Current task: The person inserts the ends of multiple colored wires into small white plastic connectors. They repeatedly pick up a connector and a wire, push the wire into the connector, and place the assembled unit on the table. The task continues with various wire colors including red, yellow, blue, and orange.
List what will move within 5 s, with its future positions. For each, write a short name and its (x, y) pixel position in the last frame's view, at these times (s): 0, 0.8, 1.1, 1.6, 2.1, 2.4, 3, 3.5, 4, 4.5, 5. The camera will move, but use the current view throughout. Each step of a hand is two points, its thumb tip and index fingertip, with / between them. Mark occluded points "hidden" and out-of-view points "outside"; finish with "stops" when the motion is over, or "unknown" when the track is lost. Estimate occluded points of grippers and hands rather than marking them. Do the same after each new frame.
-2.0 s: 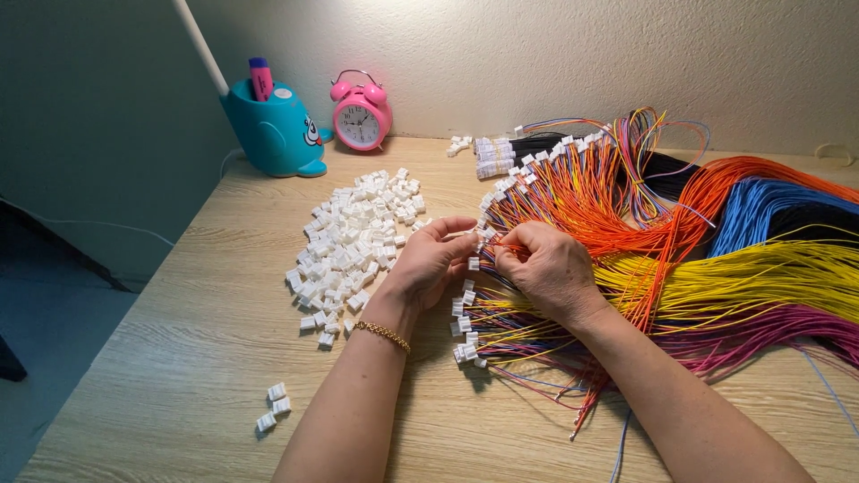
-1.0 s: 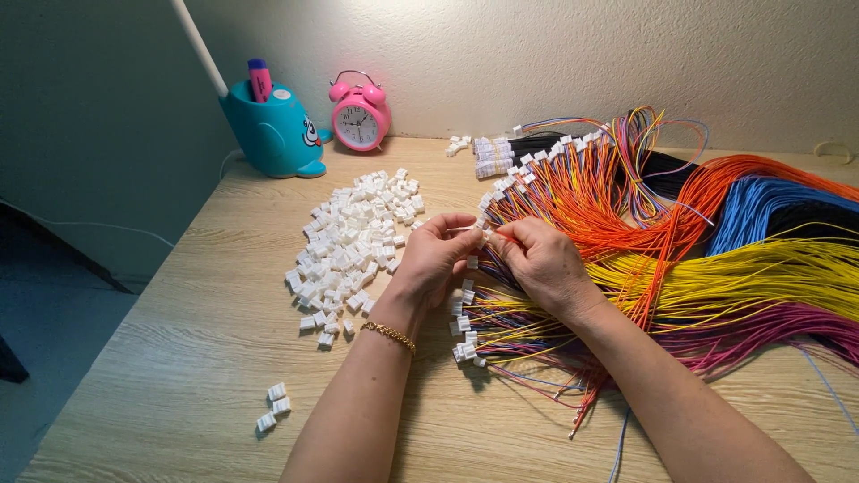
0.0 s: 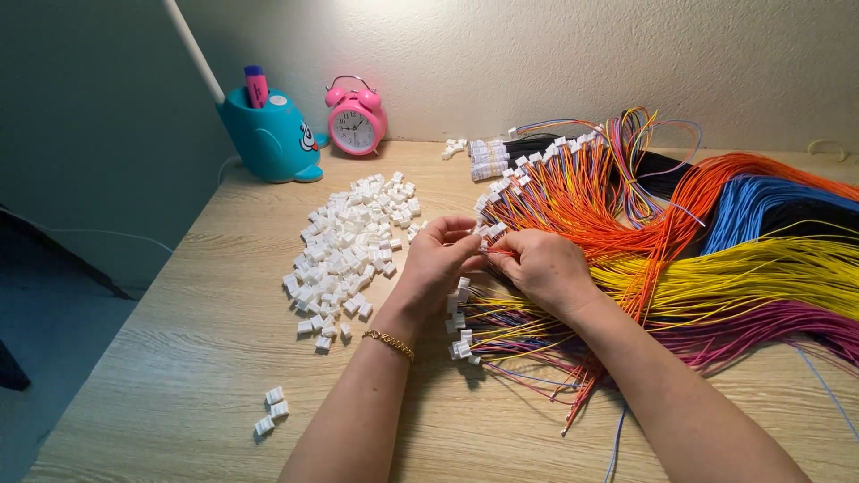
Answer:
small bunch of orange wires: (495, 250) (496, 241) (496, 244) (502, 235) (503, 236) (502, 238) (503, 242) (498, 240) (481, 263) (489, 261) (494, 255)
left hand: (486, 235)/(479, 224) (488, 245)/(489, 232) (489, 246)/(491, 235) (488, 240)/(489, 237) (482, 242)/(489, 237) (478, 246)/(487, 234) (478, 243)/(487, 235) (483, 246)/(489, 235) (485, 236)/(481, 228) (475, 231)/(480, 230) (483, 257)/(488, 245)
right hand: (494, 256)/(492, 252) (499, 244)/(489, 250) (498, 245)/(488, 254) (500, 238)/(495, 255) (500, 243)/(499, 248) (501, 244)/(504, 250) (501, 246)/(503, 249) (494, 242)/(494, 247) (485, 272)/(479, 277) (493, 273)/(496, 277) (493, 259)/(487, 260)

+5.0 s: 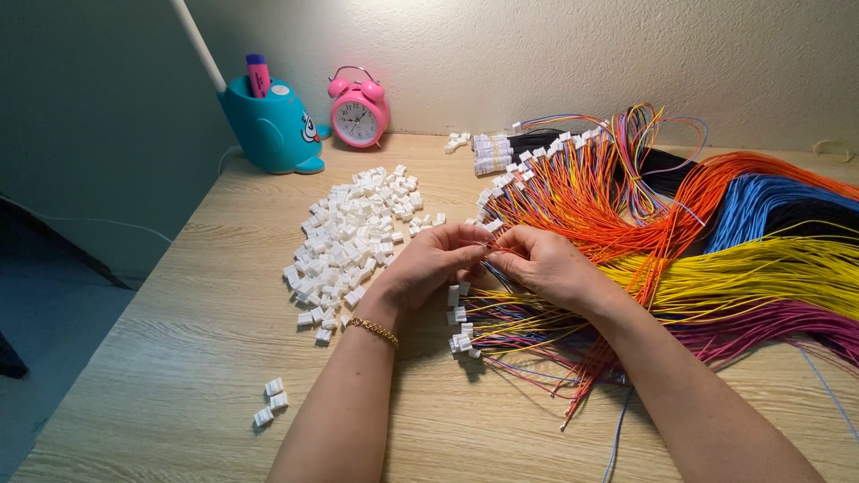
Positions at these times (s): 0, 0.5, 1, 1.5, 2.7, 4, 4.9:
white connector with colored wires: (486, 251) (487, 248) (483, 249) (480, 251) (480, 251) (472, 233) (484, 230)
white connector with colored wires: hidden hidden hidden (465, 280) (465, 280) (465, 280) (478, 256)
left hand: (486, 251)/(491, 240) (484, 244)/(488, 239) (480, 247)/(490, 237) (478, 249)/(486, 229) (479, 250)/(486, 228) (468, 235)/(469, 222) (477, 256)/(484, 259)

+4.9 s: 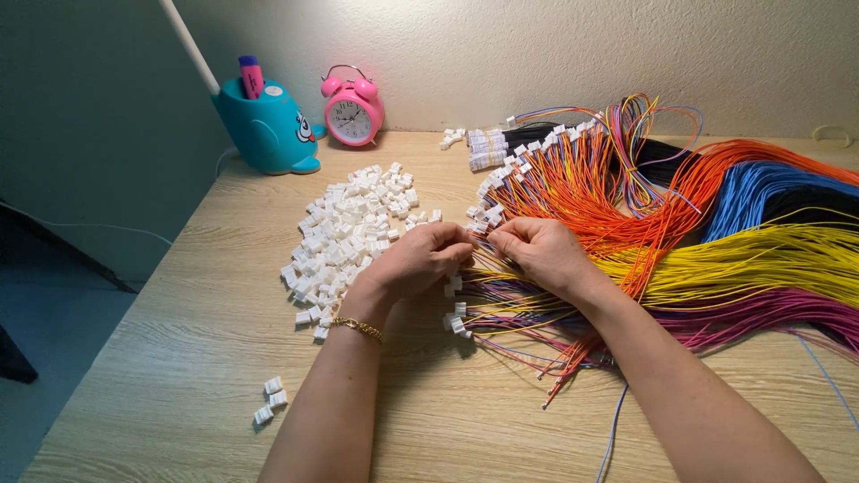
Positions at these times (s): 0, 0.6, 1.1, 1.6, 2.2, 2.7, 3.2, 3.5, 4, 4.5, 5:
small bunch of orange wires: (493, 232) (489, 236) (492, 235) (486, 238) (477, 246) (490, 238) (489, 238) (487, 238) (485, 242) stops
white connector with colored wires: (470, 251) (469, 239) (472, 238) (474, 241) (459, 237) stops
white connector with colored wires: hidden hidden hidden hidden (451, 276) (451, 276) (454, 270) (458, 255) (462, 249) stops
left hand: (471, 251)/(479, 254) (470, 237)/(485, 230) (474, 237)/(486, 232) (480, 240)/(490, 236) (474, 240)/(485, 225) (445, 270)/(466, 271) (446, 269)/(464, 269) (454, 260)/(476, 244) (462, 256)/(474, 247) (464, 251)/(470, 227) (465, 249)/(470, 227)
right hand: (495, 233)/(489, 245) (490, 240)/(488, 244) (493, 243)/(493, 247) (490, 241)/(486, 245) (480, 250)/(471, 244) (493, 241)/(488, 242) (494, 238)/(488, 241) (494, 240)/(484, 242) (493, 246)/(483, 248) (485, 249)/(482, 258) (485, 246)/(487, 257)

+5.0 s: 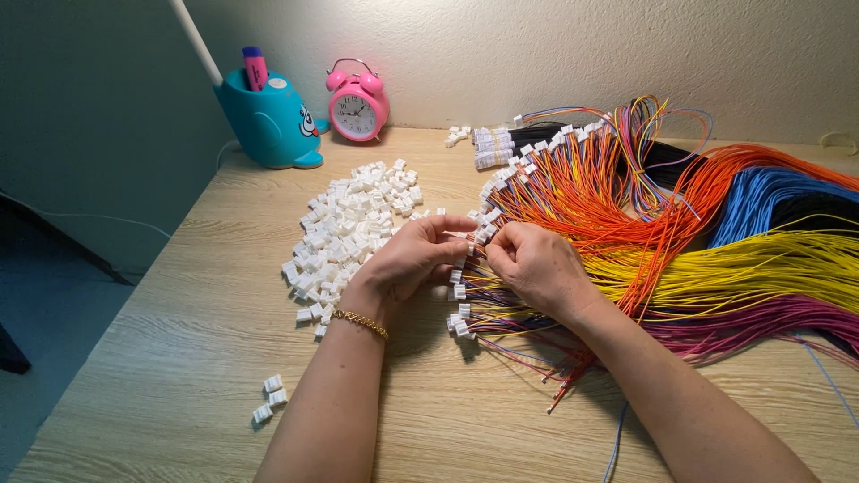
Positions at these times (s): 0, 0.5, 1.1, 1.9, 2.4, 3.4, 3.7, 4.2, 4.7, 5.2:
bunch of loose-ended orange wires: (631, 299) (631, 299) (631, 299) (615, 325) (623, 319) (662, 261) (674, 207) (527, 243) (499, 236) (490, 237)
white connector with colored wires: (471, 248) (472, 248) (474, 240) (480, 225) stops
left hand: (469, 249)/(474, 227) (473, 252)/(479, 238) (484, 253)/(473, 236) (466, 267)/(485, 235) (468, 265)/(487, 234) (464, 263)/(478, 240) (463, 261)/(477, 238) (470, 247)/(482, 217) stops
right hand: (490, 246)/(492, 257) (482, 245)/(483, 251) (511, 274)/(498, 275) (624, 336)/(602, 334) (619, 321)/(627, 313) (659, 271)/(662, 291) (668, 214)/(661, 236) (530, 249)/(538, 252) (501, 238)/(505, 251) (494, 242)/(494, 254)

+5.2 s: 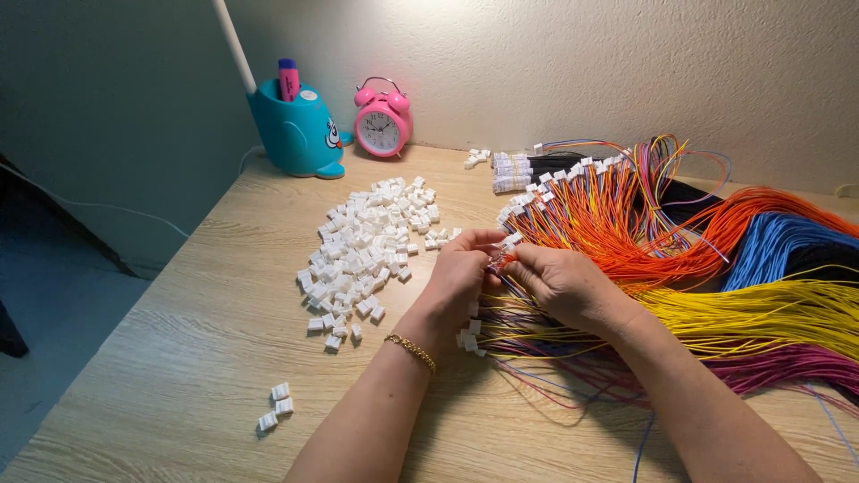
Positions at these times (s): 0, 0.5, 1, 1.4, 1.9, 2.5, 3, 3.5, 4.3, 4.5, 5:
bunch of loose-ended orange wires: (510, 260) (503, 265) (511, 252) (513, 250) (524, 247) (520, 249) (518, 249) (517, 250) (520, 245) (519, 246) (525, 242)
white connector with colored wires: (490, 264) (489, 265) (494, 256) (501, 252) (504, 247) (492, 254) (495, 251) (499, 248) (511, 238) stops
left hand: (485, 271)/(505, 239) (483, 266)/(499, 234) (486, 264)/(502, 234) (503, 252)/(502, 246) (505, 250)/(504, 254) (487, 253)/(491, 237) (490, 252)/(491, 235) (496, 248)/(492, 233) (509, 244)/(508, 231) (505, 237)/(505, 232) (500, 238)/(501, 240)
right hand: (512, 265)/(511, 277) (505, 267)/(513, 275) (511, 256)/(510, 265) (513, 251)/(518, 273) (517, 252)/(518, 256) (512, 253)/(510, 259) (508, 251)/(513, 257) (506, 251)/(511, 254) (511, 247)/(509, 253) stops

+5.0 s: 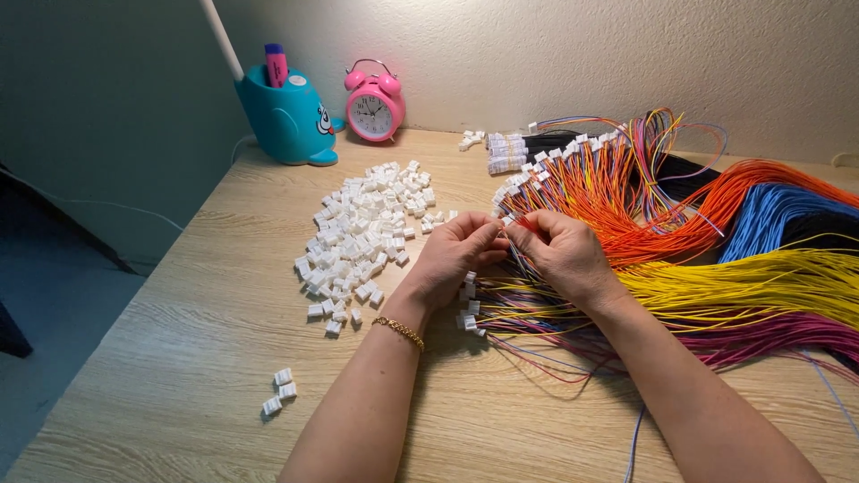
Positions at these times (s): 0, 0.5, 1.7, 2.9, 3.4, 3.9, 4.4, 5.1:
bunch of loose-ended orange wires: (523, 225) (512, 240) (520, 235) (521, 239) (527, 225) (516, 238) (522, 232) (514, 243)
white connector with colored wires: hidden (470, 257) (489, 242) (496, 241) (497, 233) (509, 229) (496, 231) (496, 231)
left hand: (498, 223)/(500, 225) (476, 225)/(482, 216) (490, 246)/(488, 223) (496, 242)/(492, 224) (495, 239)/(493, 223) (506, 235)/(505, 225) (482, 258)/(495, 225) (484, 259)/(485, 223)
right hand: (510, 229)/(511, 238) (504, 242)/(506, 248) (514, 236)/(516, 245) (512, 242)/(508, 244) (513, 226)/(510, 233) (507, 243)/(501, 250) (513, 241)/(514, 241) (508, 251)/(507, 256)

